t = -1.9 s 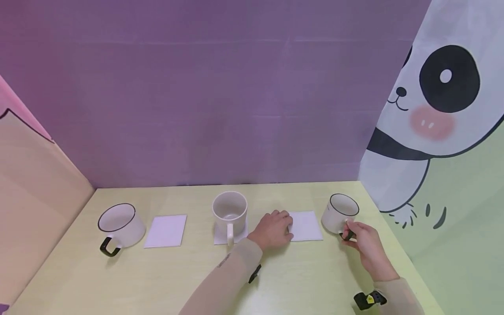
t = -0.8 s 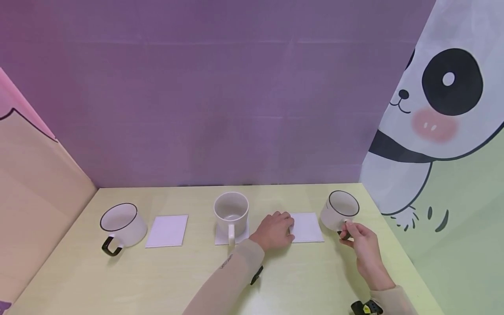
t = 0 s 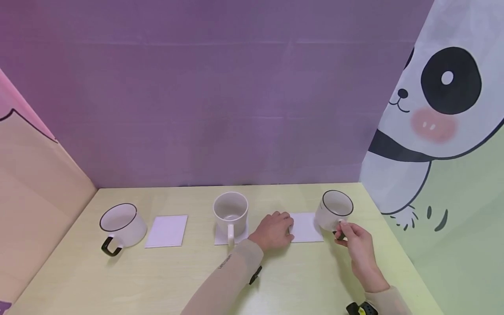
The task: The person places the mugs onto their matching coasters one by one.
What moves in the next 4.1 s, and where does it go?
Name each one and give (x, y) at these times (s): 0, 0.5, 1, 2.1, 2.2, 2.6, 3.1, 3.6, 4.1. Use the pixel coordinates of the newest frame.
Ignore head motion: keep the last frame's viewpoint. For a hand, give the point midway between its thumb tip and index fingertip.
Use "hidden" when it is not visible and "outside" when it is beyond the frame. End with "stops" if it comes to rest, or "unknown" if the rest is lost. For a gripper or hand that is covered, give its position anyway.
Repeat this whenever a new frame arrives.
small white mug with black rim and handle: (333, 210) (328, 209) (324, 209) (315, 207) (314, 207) (311, 208) (310, 209) (308, 211) (309, 213)
right hand: (330, 222) (324, 221) (320, 221) (311, 218) (310, 219) (308, 218) (306, 217) (304, 219) (304, 223)

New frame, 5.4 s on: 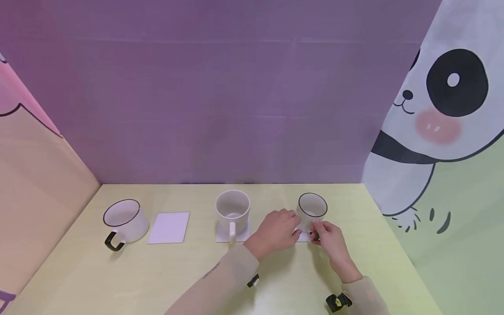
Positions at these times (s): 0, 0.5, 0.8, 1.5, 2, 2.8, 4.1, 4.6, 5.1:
left hand: (288, 227) (280, 231) (277, 232) (268, 228) (262, 225) (254, 221) (233, 218) (225, 218) (218, 218)

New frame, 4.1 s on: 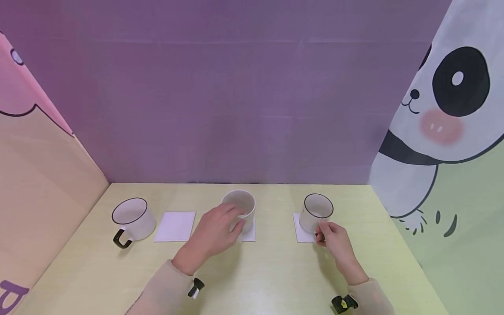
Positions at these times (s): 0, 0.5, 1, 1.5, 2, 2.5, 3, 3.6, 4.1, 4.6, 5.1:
left hand: (238, 217) (230, 218) (223, 218) (215, 219) (204, 215) (189, 210) (176, 207) (156, 208) (144, 208) (134, 210) (118, 213)

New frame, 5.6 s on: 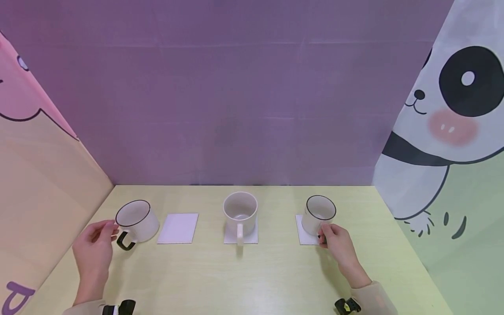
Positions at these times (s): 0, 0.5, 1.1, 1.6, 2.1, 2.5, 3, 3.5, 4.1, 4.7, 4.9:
left hand: (112, 219) (111, 227) (121, 229) (127, 232) stops
right hand: (312, 227) (312, 227) (312, 227) (312, 227) (313, 227) (313, 227) (315, 227) (321, 224) (317, 216) (302, 213) (296, 214)

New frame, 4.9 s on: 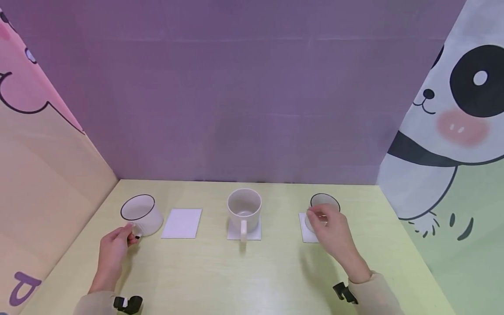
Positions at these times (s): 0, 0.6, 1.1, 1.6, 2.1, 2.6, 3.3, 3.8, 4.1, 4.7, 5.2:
right hand: (300, 212) (282, 217) (270, 219) (261, 219) (252, 219) (243, 219) (232, 215) (226, 212) (219, 212) (210, 208) (202, 205)

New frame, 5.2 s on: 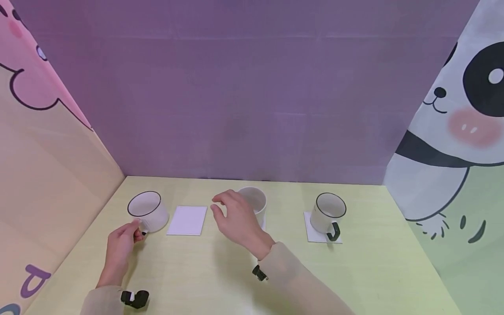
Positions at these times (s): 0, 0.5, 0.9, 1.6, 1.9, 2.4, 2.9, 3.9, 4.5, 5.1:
right hand: (208, 203) (199, 198) (197, 197) (189, 198) (187, 199) (187, 201) (187, 209) (194, 217) (195, 225) (195, 221)

